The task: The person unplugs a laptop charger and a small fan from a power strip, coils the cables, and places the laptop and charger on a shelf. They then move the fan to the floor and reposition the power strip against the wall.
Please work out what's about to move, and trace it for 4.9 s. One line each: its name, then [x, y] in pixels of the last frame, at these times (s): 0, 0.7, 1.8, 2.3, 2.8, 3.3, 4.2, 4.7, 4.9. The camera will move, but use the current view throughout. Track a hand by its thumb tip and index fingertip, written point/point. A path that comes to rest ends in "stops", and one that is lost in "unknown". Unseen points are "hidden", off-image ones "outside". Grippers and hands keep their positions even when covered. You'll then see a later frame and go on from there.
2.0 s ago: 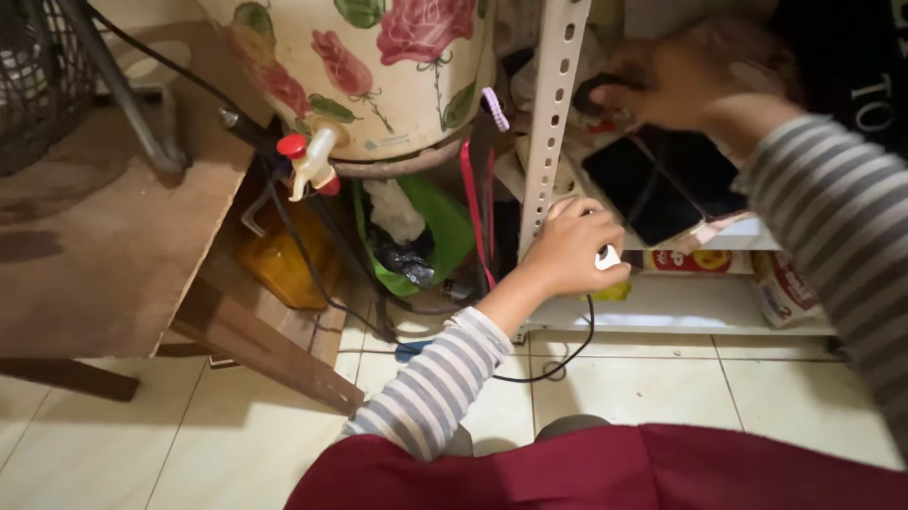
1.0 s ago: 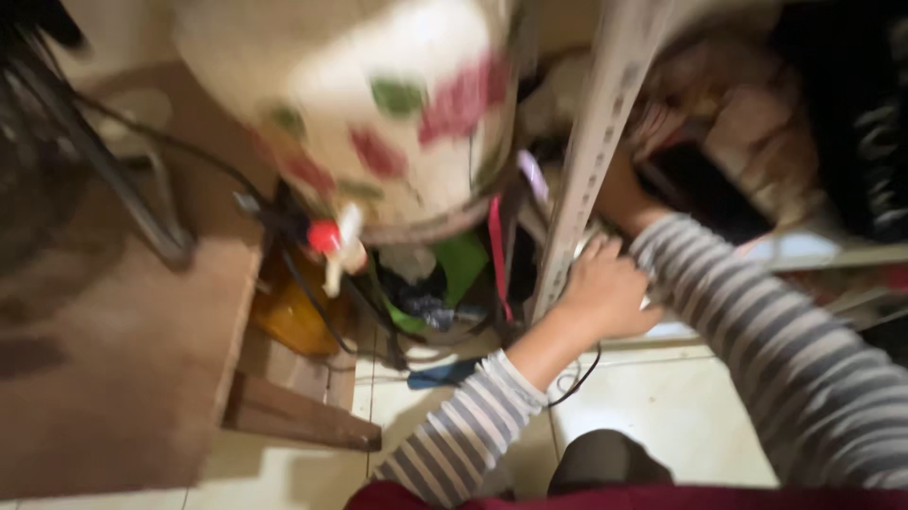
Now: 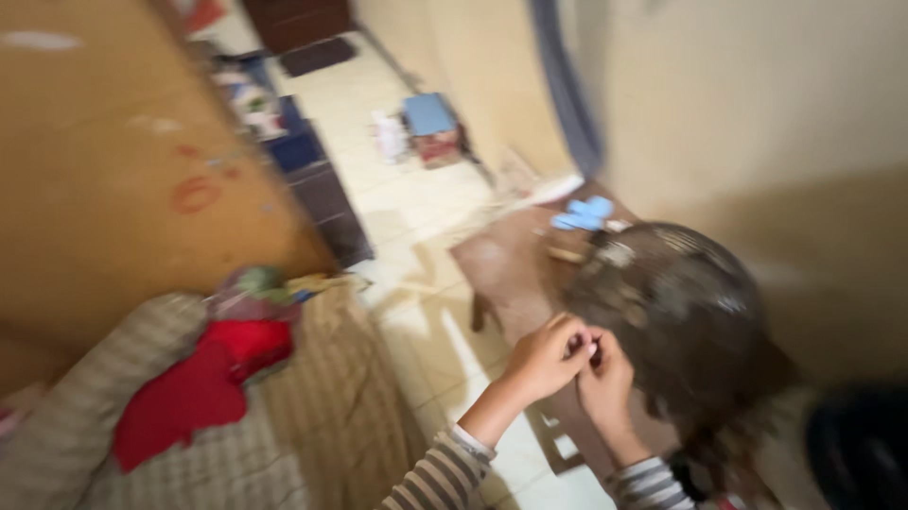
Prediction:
left hand: [592, 349]/[584, 342] [446, 166]/[445, 163] [372, 25]/[374, 23] outside outside outside [375, 65]/[380, 70] [414, 112]/[419, 114] [411, 124]/[415, 127]
right hand: [585, 345]/[581, 336] [454, 194]/[455, 184] [379, 37]/[378, 37] [349, 15]/[349, 13] [350, 7]/[351, 5] outside [371, 98]/[372, 101] [393, 136]/[395, 140] [394, 141]/[397, 146]

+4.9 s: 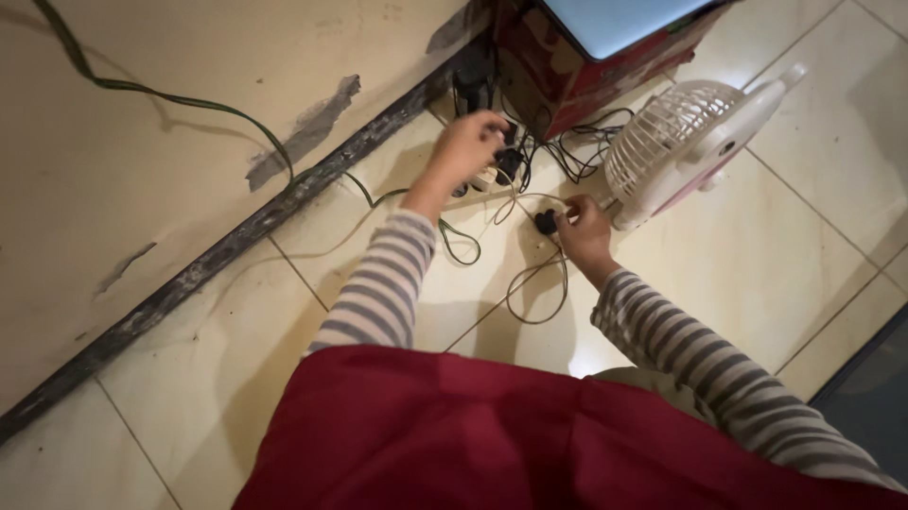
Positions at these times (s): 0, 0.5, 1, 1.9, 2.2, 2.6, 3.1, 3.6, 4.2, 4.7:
white charger with thin cable: [484, 177] [484, 177] [550, 260] [545, 232] [544, 235] [537, 251] [477, 165] [479, 166] [483, 167] [576, 195]
small black smartwatch: [546, 221] [549, 215] [563, 157] [574, 128] [571, 135] [545, 76] [482, 121] [452, 214] hidden hidden
left hand: [503, 135]/[506, 126] [519, 172]/[520, 162] [570, 150]/[581, 126] [571, 126]/[584, 95] [568, 129]/[578, 103] [543, 83]/[546, 60] [484, 110]/[487, 93] [468, 202]/[475, 177] [472, 230]/[473, 228] [476, 208]/[477, 203]
right hand: [550, 204]/[564, 191] [535, 226]/[559, 215] [555, 177]/[577, 155] [576, 155]/[569, 167] [574, 161]/[567, 174] [572, 185]/[569, 203] [549, 221]/[558, 209] [487, 189]/[499, 159] [487, 181]/[503, 164] [591, 195]/[593, 174]

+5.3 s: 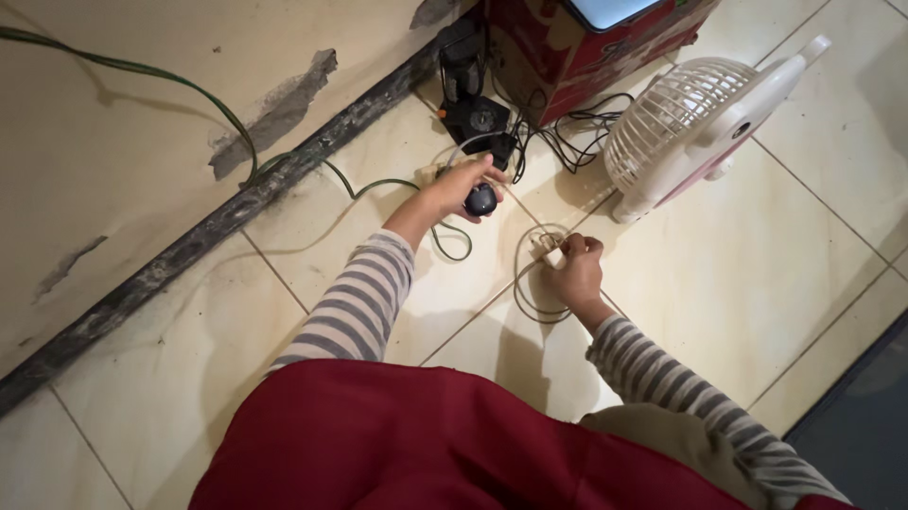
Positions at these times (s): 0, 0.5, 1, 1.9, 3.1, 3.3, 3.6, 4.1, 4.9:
white charger with thin cable: [553, 254] [557, 245] [545, 245] hidden hidden hidden hidden outside hidden
left hand: [489, 154]/[506, 180] [515, 231]/[508, 226] [530, 253]/[525, 255] unknown
right hand: [542, 265]/[563, 247] [547, 260]/[568, 228] [532, 255]/[549, 237] unknown

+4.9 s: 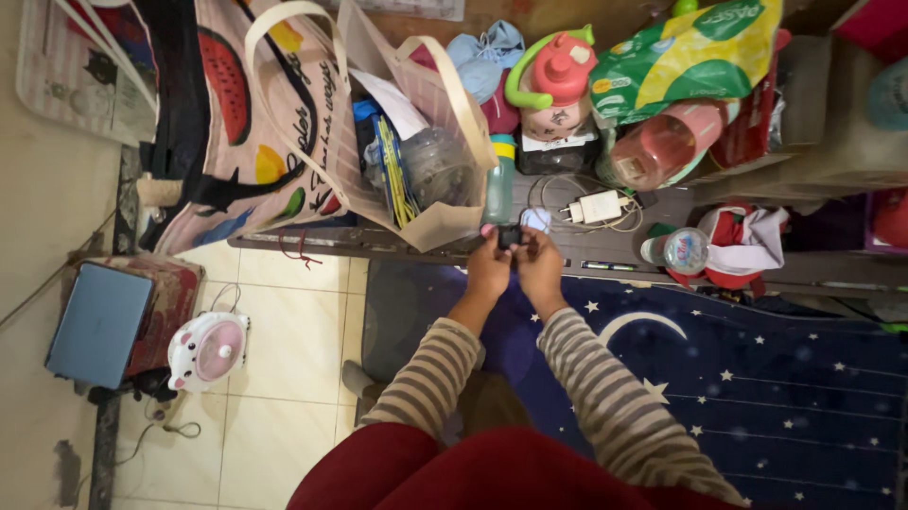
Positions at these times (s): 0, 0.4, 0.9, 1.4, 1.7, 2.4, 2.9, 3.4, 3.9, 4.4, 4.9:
small black smartwatch: [508, 237] [516, 238] [483, 265] hidden hidden hidden hidden hidden hidden hidden hidden
left hand: [510, 251]/[496, 227] [527, 252]/[510, 223] [384, 328]/[382, 309] [180, 460]/[182, 442] [159, 454]/[167, 441] [198, 412]/[196, 402] [104, 373]/[97, 371] [110, 356]/[115, 349] [141, 349]/[164, 339] [181, 337]/[189, 332] [103, 357]/[124, 344]
right hand: [517, 246]/[524, 229] [536, 240]/[538, 225] [380, 338]/[376, 319] [160, 485]/[146, 471] [134, 476]/[121, 469] [166, 406]/[160, 400] [119, 381]/[114, 379] [130, 359]/[128, 355] [183, 340]/[184, 325] [180, 348]/[181, 335] [138, 336]/[141, 342]

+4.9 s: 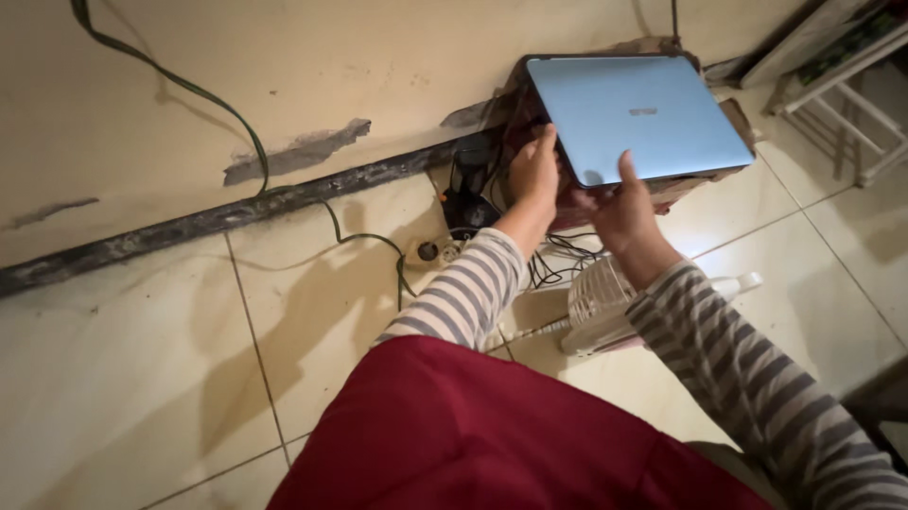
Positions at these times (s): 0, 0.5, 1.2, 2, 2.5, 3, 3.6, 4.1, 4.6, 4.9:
light blue laptop: [638, 116] [638, 135] [705, 109] [815, 116] [819, 118] [685, 73] [722, 101] [677, 104] [648, 104] [668, 103]
black laptop charger with cable: [553, 258] [553, 258] [553, 258] [553, 258] [571, 259] [571, 258] [536, 269] [545, 256] stops
left hand: [552, 123]/[560, 143] [523, 84]/[514, 106] [601, 77]/[583, 17] [634, 69]/[636, 35] [640, 66]/[637, 30] [636, 72]/[639, 34] [615, 69]/[610, 9] [575, 57]/[579, 26] [518, 51]/[537, 57] [580, 91]/[550, 69]
right hand: [624, 162]/[601, 168] [618, 195]/[608, 193] [820, 152]/[771, 149] [667, 87]/[715, 60] [691, 60]/[709, 59] [717, 56]/[734, 59] [537, 240]/[544, 230] [753, 156]/[679, 161] [683, 140]/[683, 135] [658, 135]/[658, 126]

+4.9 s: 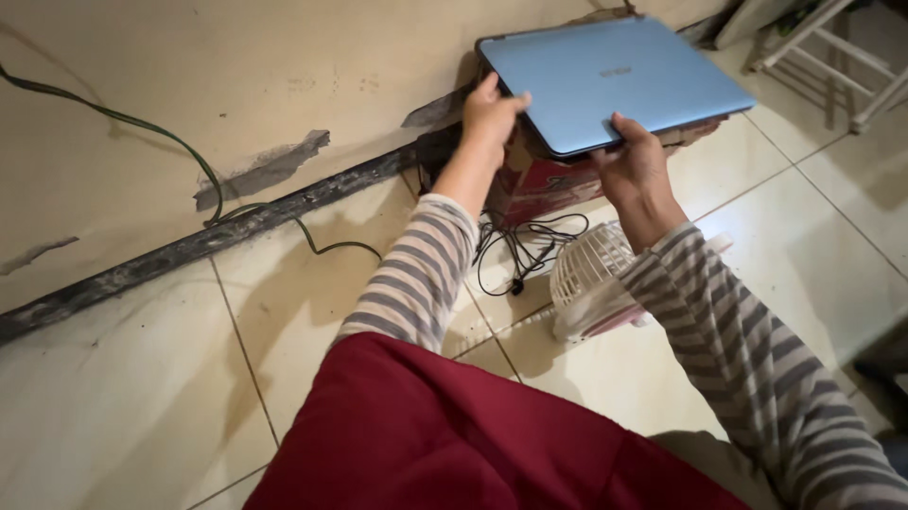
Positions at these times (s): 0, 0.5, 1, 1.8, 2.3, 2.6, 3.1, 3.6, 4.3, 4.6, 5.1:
light blue laptop: [613, 81] [600, 107] stops
black laptop charger with cable: [518, 252] [518, 252] [460, 246] [485, 192] [557, 19] [577, 98] [541, 108] [552, 81] [586, 150] [607, 97] outside
left hand: [531, 80]/[503, 63] [489, 131]/[489, 122] [457, 157]/[467, 194] [490, 173]/[492, 159] outside/[589, 2] [630, 50]/[665, 16] outside outside [721, 20]/[685, 14] outside outside
right hand: [617, 113]/[617, 104] [591, 173]/[632, 150] [447, 266]/[467, 247] [472, 204]/[497, 189] [604, 75]/[605, 51] outside outside/[677, 1] [599, 105]/[577, 89] outside outside outside

